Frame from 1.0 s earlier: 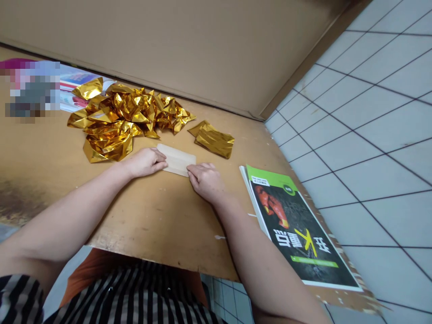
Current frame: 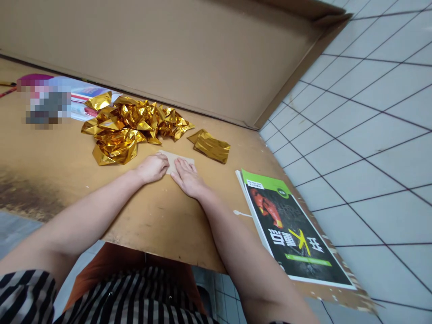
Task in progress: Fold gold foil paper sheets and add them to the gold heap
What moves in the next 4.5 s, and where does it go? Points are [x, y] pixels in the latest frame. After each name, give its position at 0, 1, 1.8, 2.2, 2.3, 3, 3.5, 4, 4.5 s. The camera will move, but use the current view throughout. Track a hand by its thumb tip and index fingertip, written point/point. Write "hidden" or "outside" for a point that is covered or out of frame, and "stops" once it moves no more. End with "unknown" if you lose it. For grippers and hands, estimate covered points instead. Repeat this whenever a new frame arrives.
left hand: [166, 167]/[167, 171] [172, 166]/[168, 156] [175, 167]/[171, 155] [189, 170]/[183, 156] [186, 170]/[181, 156] [173, 163]/[171, 153] [170, 161]/[170, 152] [164, 158]/[166, 152] [163, 159]/[168, 152]
right hand: [168, 171]/[172, 161] [173, 168]/[172, 160] [178, 164]/[179, 155] [177, 163]/[177, 154] [176, 163]/[177, 154] [174, 163]/[174, 154] [181, 163]/[180, 155] [187, 164]/[183, 156] [189, 165]/[184, 155]

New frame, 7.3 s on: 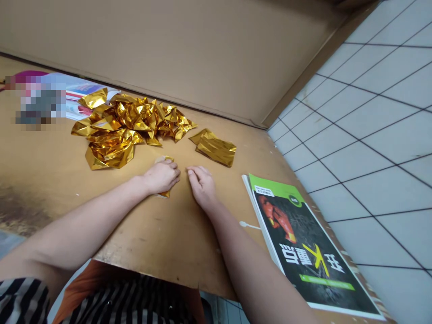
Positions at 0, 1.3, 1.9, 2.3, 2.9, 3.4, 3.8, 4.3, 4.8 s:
gold foil sheet with beige backing: [166, 176] [176, 163] stops
left hand: [178, 178]/[174, 177] [179, 179]/[181, 168] [178, 181]/[181, 167] [174, 181]/[171, 162] [173, 180]/[166, 161] [174, 179]/[168, 163] [176, 183]/[175, 167] stops
right hand: [186, 170]/[179, 172] [183, 175]/[183, 171] [170, 178]/[174, 163] [174, 178]/[178, 165] [179, 177]/[185, 165] [182, 177]/[187, 165] [182, 178]/[186, 165] [186, 175]/[195, 163] [172, 181]/[177, 168]

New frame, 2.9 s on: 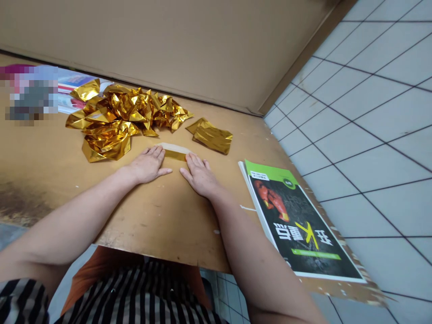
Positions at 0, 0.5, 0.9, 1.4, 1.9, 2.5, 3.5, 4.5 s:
left hand: [171, 169]/[164, 151] [173, 168]/[166, 153] [175, 172]/[174, 157] [175, 171]/[174, 157] [173, 170]/[173, 156] [164, 160]/[165, 158] [169, 164]/[172, 157] [165, 157]/[171, 159]
right hand: [178, 166]/[183, 155] [181, 165]/[185, 154] [181, 166]/[184, 155] [184, 164]/[192, 152] [171, 170]/[175, 157] [179, 165]/[179, 157] [189, 162]/[190, 154] [172, 163]/[169, 155]

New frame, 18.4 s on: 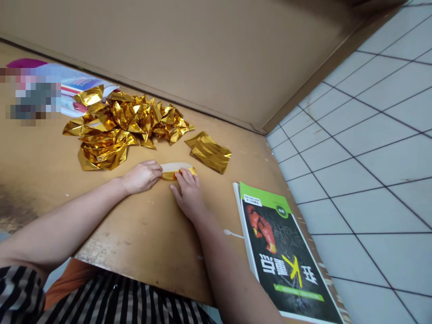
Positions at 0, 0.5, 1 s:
right hand: [171, 184]/[171, 173] [170, 181]/[166, 184] [170, 181]/[165, 179]

